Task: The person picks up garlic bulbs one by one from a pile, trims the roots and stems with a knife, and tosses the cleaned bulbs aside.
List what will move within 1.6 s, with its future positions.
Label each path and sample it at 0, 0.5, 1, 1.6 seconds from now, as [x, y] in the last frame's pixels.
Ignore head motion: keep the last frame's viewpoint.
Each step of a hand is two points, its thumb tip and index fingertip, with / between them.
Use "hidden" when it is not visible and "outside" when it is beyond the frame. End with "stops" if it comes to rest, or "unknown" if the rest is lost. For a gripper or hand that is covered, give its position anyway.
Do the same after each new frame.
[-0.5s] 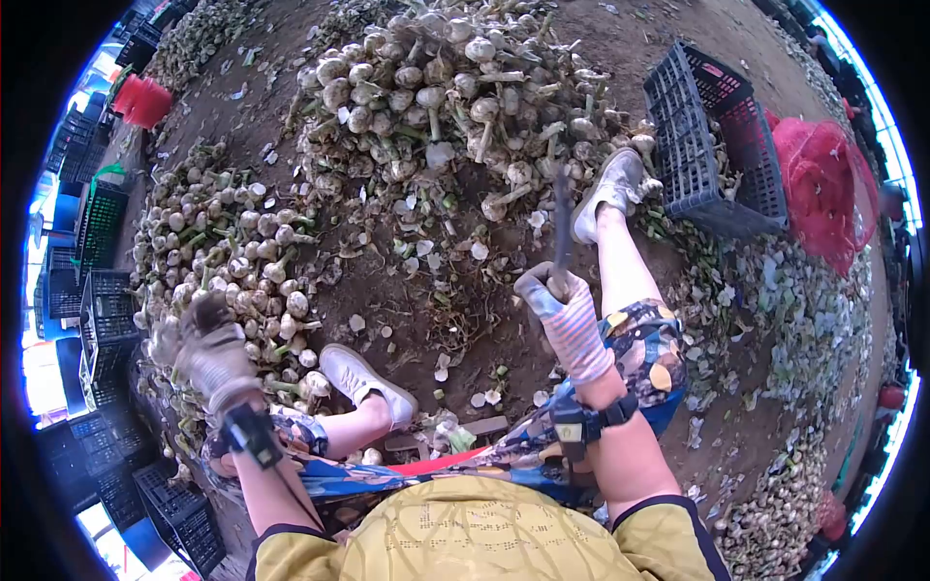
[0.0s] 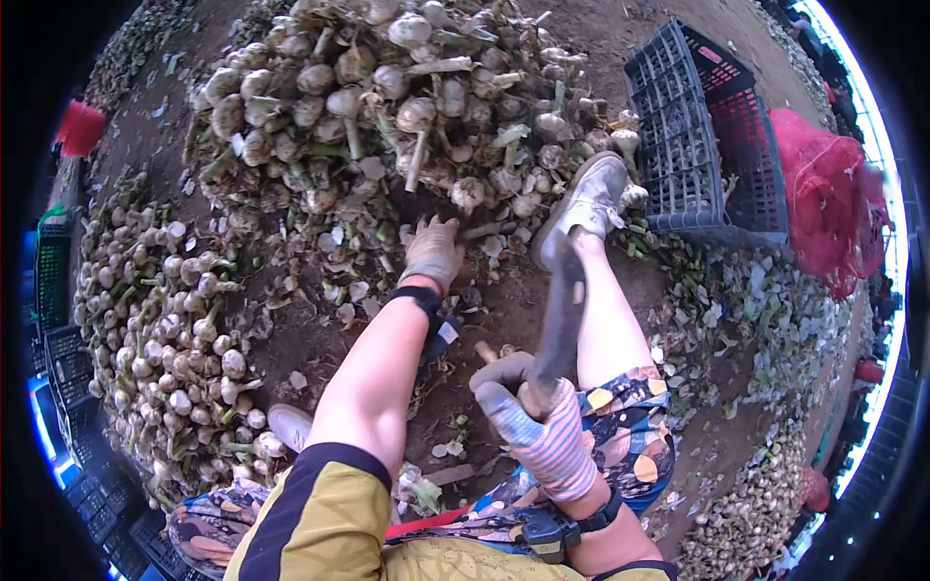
dark-bladed knife: [559, 327] [417, 402] [480, 418] [373, 511]
garlic bulb with stem: [445, 237] [377, 509] outside [355, 552]
left hand: [460, 250]/[454, 224] [378, 447]/[388, 436] [400, 554]/[373, 496] [409, 542]/[376, 488]
right hand: [479, 392]/[482, 385] [436, 423]/[437, 404] [460, 491]/[404, 447] [421, 518]/[415, 496]

